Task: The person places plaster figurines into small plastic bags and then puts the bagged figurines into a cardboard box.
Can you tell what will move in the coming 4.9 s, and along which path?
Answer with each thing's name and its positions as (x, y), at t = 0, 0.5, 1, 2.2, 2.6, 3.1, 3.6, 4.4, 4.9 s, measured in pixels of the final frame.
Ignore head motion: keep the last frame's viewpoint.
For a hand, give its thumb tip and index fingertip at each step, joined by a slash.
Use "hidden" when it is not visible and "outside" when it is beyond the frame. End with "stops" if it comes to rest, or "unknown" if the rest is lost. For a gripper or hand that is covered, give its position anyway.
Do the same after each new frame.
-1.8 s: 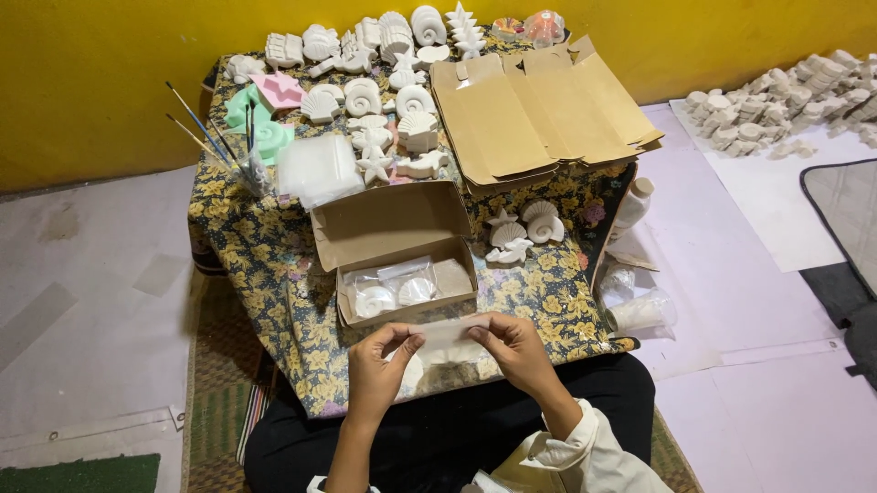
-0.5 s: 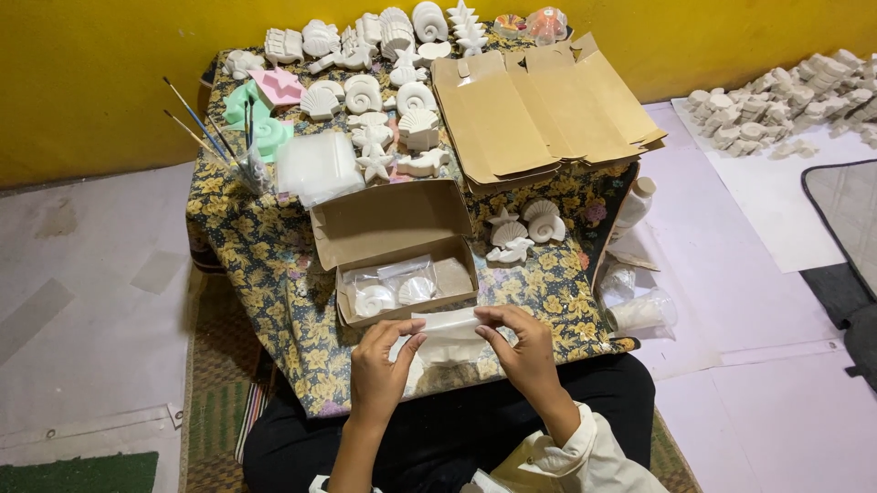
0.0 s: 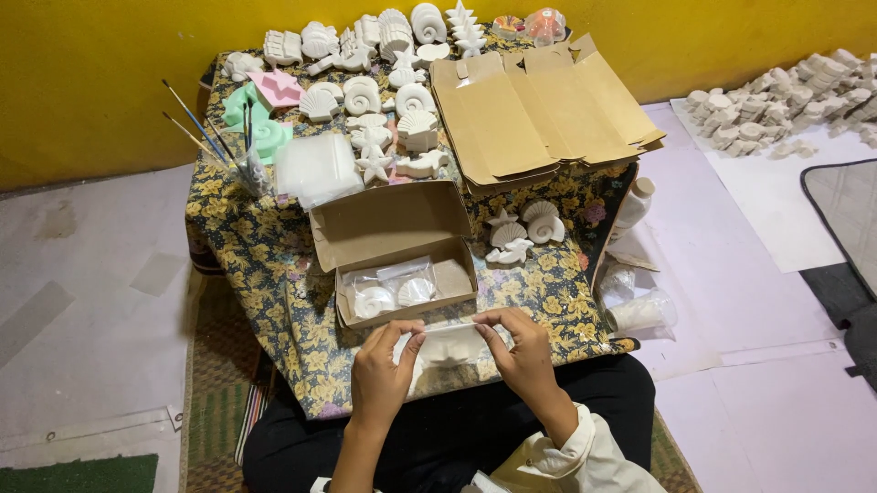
left hand: (423, 338)/(418, 331) (423, 338)/(412, 327) (434, 350)/(426, 332) (421, 338)/(419, 330) (430, 357)/(425, 334) (428, 344)/(422, 342) (424, 348)/(423, 337) (427, 342)/(424, 334) (426, 321)/(426, 323)
right hand: (480, 329)/(477, 322) (484, 328)/(479, 321) (472, 338)/(469, 317) (470, 339)/(465, 321) (473, 339)/(467, 327) (473, 334)/(470, 317) (467, 349)/(464, 325) (467, 332)/(464, 322) (469, 311)/(464, 316)

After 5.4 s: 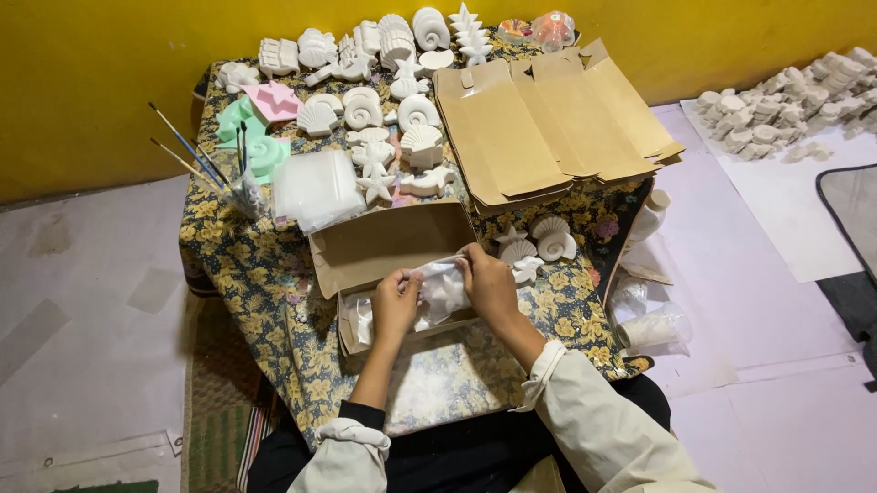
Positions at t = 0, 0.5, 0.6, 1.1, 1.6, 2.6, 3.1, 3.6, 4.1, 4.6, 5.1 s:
left hand: (418, 274)/(421, 280) (425, 279)/(424, 284) (428, 280)/(423, 285) (434, 309)/(417, 282) (441, 310)/(418, 282) (445, 314)/(431, 300) (438, 309)/(431, 297) (438, 313)/(441, 285) (438, 317)/(438, 284) (439, 320)/(443, 287) (441, 324)/(441, 286)
right hand: (458, 260)/(461, 259) (466, 270)/(463, 270) (469, 272)/(465, 270) (469, 271)/(466, 269) (469, 272)/(465, 269) (469, 272)/(465, 271) (466, 275)/(467, 279) (468, 282)/(462, 284) (478, 289)/(468, 285) (468, 278)/(457, 279) (478, 281)/(476, 288)

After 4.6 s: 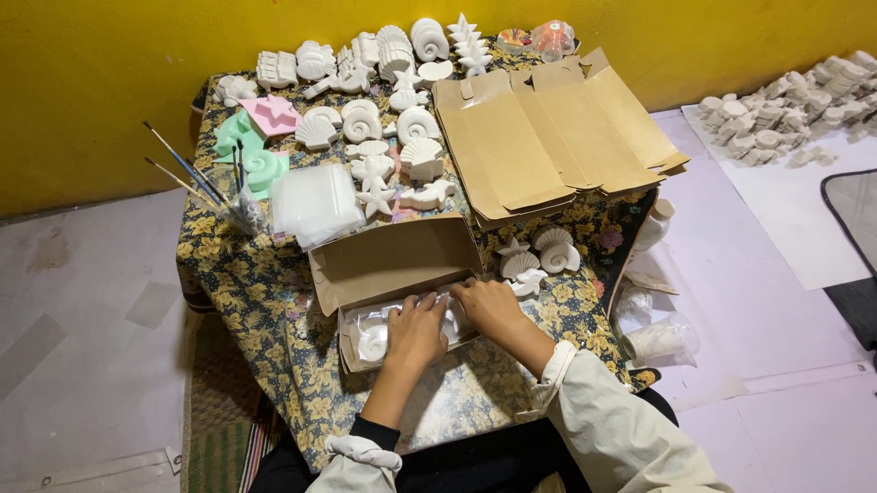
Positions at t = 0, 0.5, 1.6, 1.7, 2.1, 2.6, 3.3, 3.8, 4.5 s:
clear plastic bag of plaster figurines: (452, 314) (453, 313) (437, 308) (433, 308) (433, 307) (434, 308) (446, 308) (448, 309) (435, 313)
left hand: (440, 336)/(443, 301) (442, 340)/(441, 300) (422, 321)/(424, 309) (422, 327)/(423, 322) (425, 336)/(429, 331) (431, 341)/(438, 334) (447, 348)/(449, 345) (456, 359)/(451, 348) (379, 429)/(393, 413)
right hand: (469, 293)/(457, 293) (479, 295)/(477, 302) (450, 307)/(444, 308) (445, 308)/(445, 314) (450, 309)/(449, 316) (454, 315)/(450, 310) (466, 286)/(463, 292) (471, 287)/(470, 294) (444, 317)/(443, 316)

